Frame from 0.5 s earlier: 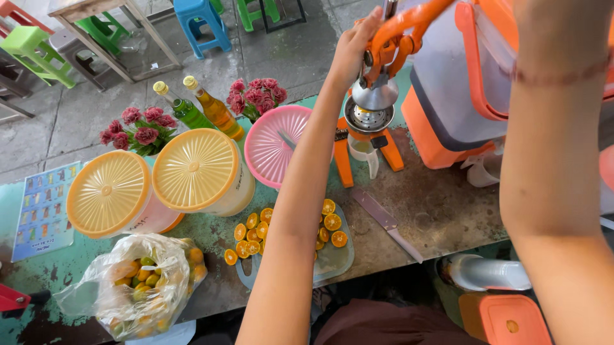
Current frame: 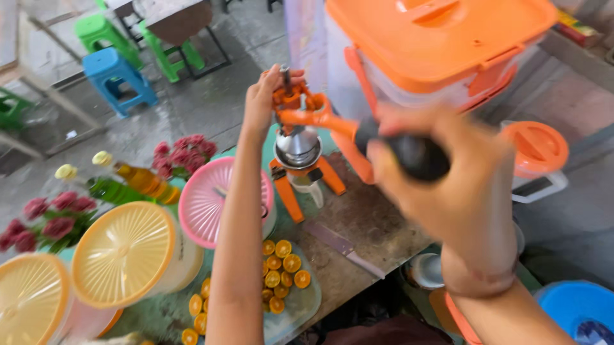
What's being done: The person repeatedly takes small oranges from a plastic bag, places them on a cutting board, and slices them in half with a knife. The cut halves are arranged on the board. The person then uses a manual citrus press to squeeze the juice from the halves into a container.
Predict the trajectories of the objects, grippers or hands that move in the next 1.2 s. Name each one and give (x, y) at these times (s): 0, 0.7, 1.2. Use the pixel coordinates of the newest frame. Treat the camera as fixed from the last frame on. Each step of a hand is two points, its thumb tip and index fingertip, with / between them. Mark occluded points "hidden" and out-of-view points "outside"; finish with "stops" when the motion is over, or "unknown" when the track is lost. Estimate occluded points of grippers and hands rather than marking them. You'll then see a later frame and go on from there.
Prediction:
orange citrus press lever with black grip: (355, 129) (317, 175) (337, 193)
right hand: (360, 163)/(375, 115) (315, 200)/(329, 185) (347, 231)/(361, 203)

